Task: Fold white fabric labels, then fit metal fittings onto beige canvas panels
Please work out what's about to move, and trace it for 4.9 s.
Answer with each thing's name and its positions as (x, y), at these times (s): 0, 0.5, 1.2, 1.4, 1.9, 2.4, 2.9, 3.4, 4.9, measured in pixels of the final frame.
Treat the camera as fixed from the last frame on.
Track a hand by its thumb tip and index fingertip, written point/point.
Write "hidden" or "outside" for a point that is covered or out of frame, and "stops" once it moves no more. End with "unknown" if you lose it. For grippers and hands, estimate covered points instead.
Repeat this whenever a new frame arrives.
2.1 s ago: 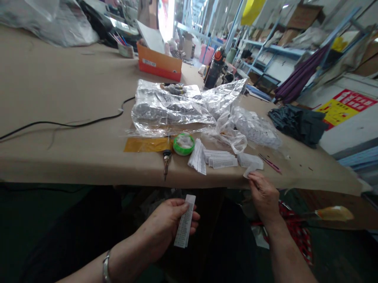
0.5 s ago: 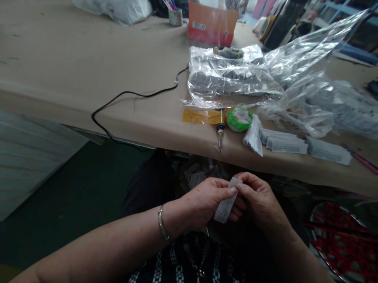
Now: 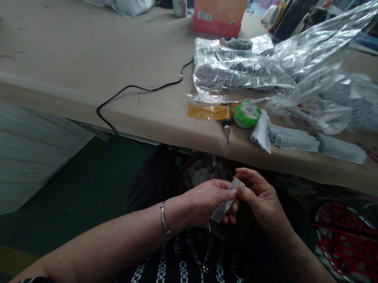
white fabric label stack: (227, 202) (226, 201) (225, 213) (222, 203) (222, 176) (223, 156) (225, 148) (225, 154) hidden
left hand: (246, 192)/(240, 202) (244, 196)/(241, 201) (247, 204)/(246, 216) (242, 193)/(235, 205) (229, 179)/(228, 191) (220, 153)/(223, 159) (221, 147)/(223, 155) (221, 153)/(224, 160) (261, 176)/(260, 176)
right hand: (238, 186)/(236, 174) (234, 192)/(230, 176) (241, 204)/(229, 197) (232, 196)/(226, 176) (225, 174)/(227, 179) (225, 155)/(225, 160) (227, 148)/(225, 151) (228, 156)/(226, 159) (283, 160)/(288, 146)

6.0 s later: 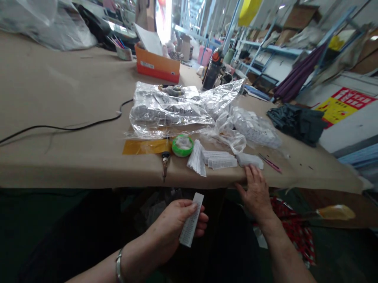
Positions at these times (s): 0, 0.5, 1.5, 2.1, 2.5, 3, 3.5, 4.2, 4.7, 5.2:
white fabric label stack: (192, 219) (190, 223) (182, 225) (179, 254) (178, 234) (172, 235) (165, 248) (145, 253) outside outside
left hand: (199, 203)/(202, 209) (198, 206)/(201, 212) (191, 209)/(191, 218) (196, 240)/(193, 259) (181, 238)/(179, 252) (172, 236)/(176, 252) (174, 241)/(175, 253) (160, 230)/(167, 241) (181, 258)/outside (182, 265)/outside
right hand: (236, 182)/(246, 165) (250, 179)/(249, 178) (187, 248)/(178, 251) (192, 256)/(180, 234) (192, 230)/(180, 211) (169, 102)/(169, 127) (165, 100)/(170, 125) (157, 142)/(158, 144) outside/(161, 242) (177, 275)/(171, 244)

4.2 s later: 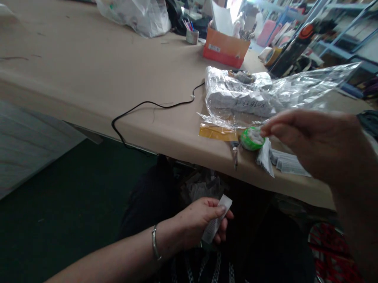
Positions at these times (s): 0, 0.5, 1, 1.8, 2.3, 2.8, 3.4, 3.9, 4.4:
white fabric label stack: (217, 219) (241, 253) (239, 259) (235, 238) (231, 205) (231, 175) (234, 167) (234, 174) (223, 184)
left hand: (232, 207)/(232, 218) (261, 241)/(258, 261) (257, 246)/(253, 263) (250, 234)/(248, 248) (235, 209)/(237, 214) (231, 173)/(232, 180) (232, 166)/(232, 174) (232, 173)/(233, 179) (221, 182)/(222, 188)
right hand: (268, 128)/(260, 130) (252, 258)/(231, 217) (244, 249)/(237, 222) (245, 229)/(243, 229) (237, 205)/(237, 211) (235, 174)/(233, 180) (236, 168)/(234, 171) (237, 174)/(236, 178) (266, 152)/(267, 139)

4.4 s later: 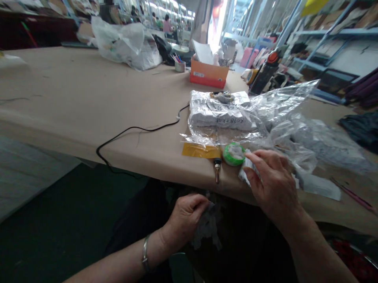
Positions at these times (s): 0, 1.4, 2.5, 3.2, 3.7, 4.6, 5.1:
white fabric label stack: hidden (244, 221) (245, 231) (247, 239) (237, 235) (243, 282) outside
left hand: (208, 204)/(210, 211) (256, 213)/(256, 216) (254, 216)/(257, 223) (254, 223)/(260, 231) (244, 221)/(245, 223) (267, 273)/outside (251, 278)/outside
right hand: (244, 170)/(244, 157) (268, 204)/(276, 185) (287, 223)/(293, 202) (297, 235)/(292, 228) (245, 255)/(235, 249) outside/(245, 260) (244, 282)/(240, 238)

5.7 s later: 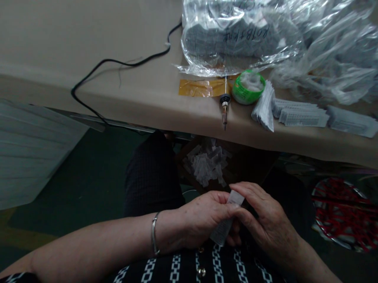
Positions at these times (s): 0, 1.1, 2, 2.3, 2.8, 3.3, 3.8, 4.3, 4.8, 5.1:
white fabric label stack: (227, 217) (227, 209) (215, 182) (217, 169) (218, 144) (221, 132) (223, 127) (222, 134) (211, 142) hidden
left hand: (256, 212)/(247, 221) (249, 205)/(243, 217) (231, 180)/(225, 194) (227, 172)/(224, 188) (218, 145)/(222, 148) (217, 130)/(217, 141) (217, 129)/(216, 140) (218, 135)/(220, 143) (209, 152)/(217, 146) (226, 159)/(229, 164)
right hand: (236, 210)/(231, 188) (239, 214)/(221, 185) (226, 178)/(224, 173) (219, 168)/(223, 173) (221, 144)/(225, 152) (222, 132)/(222, 135) (224, 129)/(223, 132) (223, 135)/(222, 139) (270, 138)/(276, 121) (278, 137)/(273, 131)

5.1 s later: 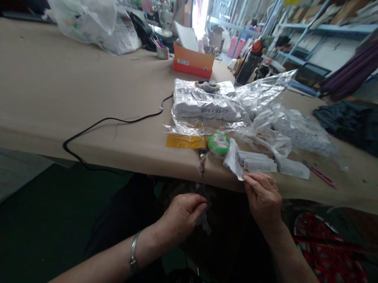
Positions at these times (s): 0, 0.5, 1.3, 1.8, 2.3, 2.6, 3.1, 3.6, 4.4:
white fabric label stack: (239, 173) (229, 196) (228, 215) (227, 216) (226, 221) (225, 233) (216, 232) outside outside
white fabric label: hidden hidden hidden hidden (294, 176) (231, 209) hidden hidden hidden
left hand: (207, 205)/(210, 210) (237, 194)/(238, 196) (239, 202)/(241, 206) (235, 201)/(238, 205) (233, 204)/(236, 209) (234, 209)/(240, 214) (227, 218)/(223, 225) (229, 269)/(225, 277) (227, 262)/(228, 282)
right hand: (247, 182)/(242, 178) (242, 214)/(237, 205) (239, 224)/(233, 223) (252, 213)/(251, 196) (295, 190)/(290, 186) (244, 230)/(237, 230) (224, 251)/(215, 251) outside (227, 270)/(215, 231)

